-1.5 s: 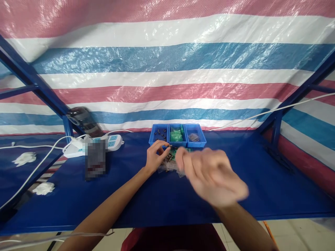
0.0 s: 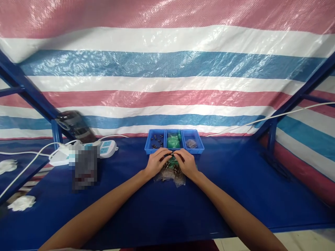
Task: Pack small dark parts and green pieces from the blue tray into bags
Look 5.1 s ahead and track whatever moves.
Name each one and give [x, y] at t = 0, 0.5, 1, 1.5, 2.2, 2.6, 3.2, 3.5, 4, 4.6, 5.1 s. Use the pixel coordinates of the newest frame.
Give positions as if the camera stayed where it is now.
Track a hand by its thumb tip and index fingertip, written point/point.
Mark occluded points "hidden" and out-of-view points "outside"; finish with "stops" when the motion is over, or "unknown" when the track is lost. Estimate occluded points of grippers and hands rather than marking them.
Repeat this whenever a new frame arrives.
small dark part: [173, 153] [174, 153] [168, 146] [168, 149] [173, 150] stops
left hand: [170, 157]/[172, 153] [171, 157]/[173, 153] [167, 150]/[168, 146] [167, 152]/[168, 149] [170, 153]/[173, 151] [172, 153]/[174, 152] [172, 154]/[173, 155] [170, 155]/[171, 153] [170, 155]/[172, 152] [169, 155]/[170, 154] [168, 154]/[172, 150]
right hand: [177, 155]/[173, 155] [177, 155]/[174, 156] [179, 145]/[176, 146] [184, 148]/[182, 149] [179, 152]/[175, 150] [177, 154]/[174, 151] stops

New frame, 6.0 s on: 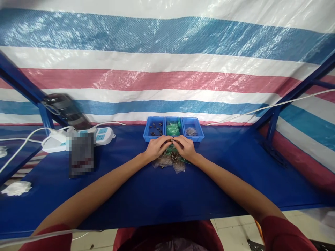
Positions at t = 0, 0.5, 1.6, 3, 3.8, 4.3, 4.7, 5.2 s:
small dark part: [172, 139] [173, 140] [161, 125] hidden hidden hidden hidden hidden
small green plastic bag: hidden hidden hidden [178, 148] [173, 147] [171, 131] [173, 132] [172, 140]
left hand: [170, 144]/[172, 138] [170, 144]/[172, 140] [162, 126]/[161, 126] [171, 171]/[176, 150] [169, 156]/[171, 141] [168, 137]/[168, 131] [170, 136]/[170, 137] [171, 143]/[166, 149]
right hand: [174, 143]/[172, 141] [175, 143]/[172, 143] [175, 142]/[173, 146] [175, 169]/[178, 146] [178, 150]/[177, 149] [177, 130]/[176, 134] [173, 137]/[173, 139] [173, 143]/[183, 149]

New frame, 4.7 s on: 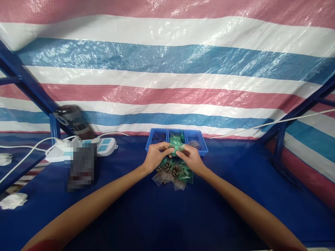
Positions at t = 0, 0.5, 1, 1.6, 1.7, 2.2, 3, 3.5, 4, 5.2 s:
small green plastic bag: [176, 146] [176, 154] [176, 153] [176, 155] [176, 155] [177, 154] [175, 148] stops
left hand: [174, 150]/[173, 151] [174, 157]/[169, 163] [173, 154]/[167, 159] [174, 158]/[170, 160] [173, 157]/[169, 160] [176, 156]/[167, 162] [173, 153]/[170, 156] [175, 155]/[173, 152] [174, 151]/[171, 154] [175, 152]/[172, 155]
right hand: [177, 151]/[177, 153] [177, 157]/[187, 164] [177, 162]/[187, 163] [177, 159]/[188, 163] [178, 157]/[185, 163] [179, 157]/[185, 163] [178, 157]/[183, 158] [178, 156]/[188, 161] [178, 153]/[185, 156] [180, 151]/[185, 155]

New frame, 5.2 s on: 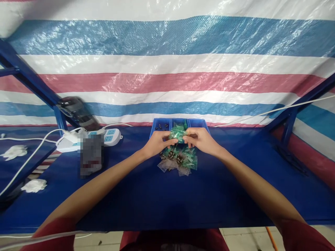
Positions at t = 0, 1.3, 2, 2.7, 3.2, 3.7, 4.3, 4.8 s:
small green plastic bag: [178, 135] [178, 140] [177, 141] [177, 144] [177, 135] [178, 144] stops
left hand: [178, 141]/[175, 144] [178, 145]/[170, 150] [177, 144]/[174, 146] [172, 147]/[173, 147] [176, 142]/[174, 144] [178, 148]/[170, 155] [176, 146]/[167, 151] [177, 151]/[167, 152]
right hand: [182, 139]/[187, 143] [182, 147]/[192, 149] [178, 148]/[188, 152] [179, 148]/[187, 155] [181, 142]/[185, 147] [178, 150]/[189, 152] [179, 147]/[187, 150] [180, 150]/[183, 150]

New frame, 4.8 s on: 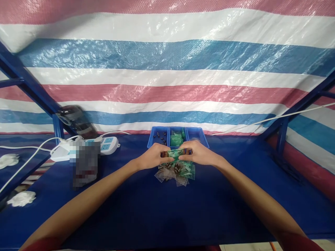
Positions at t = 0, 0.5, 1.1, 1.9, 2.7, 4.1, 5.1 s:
small green plastic bag: [175, 153] [179, 138] stops
small dark part: hidden hidden hidden [161, 156] [174, 149] [175, 153] [174, 152]
left hand: [176, 159]/[166, 161] [170, 143]/[166, 148] [169, 144]/[166, 149] [160, 159]/[160, 159] [171, 151]/[173, 148] [172, 158]/[174, 153] [172, 155]/[173, 150]
right hand: [179, 158]/[182, 159] [186, 138]/[186, 142] [186, 139]/[182, 135] [181, 147]/[177, 147] [181, 146]/[179, 149] [177, 155]/[173, 154] [177, 154]/[175, 153]

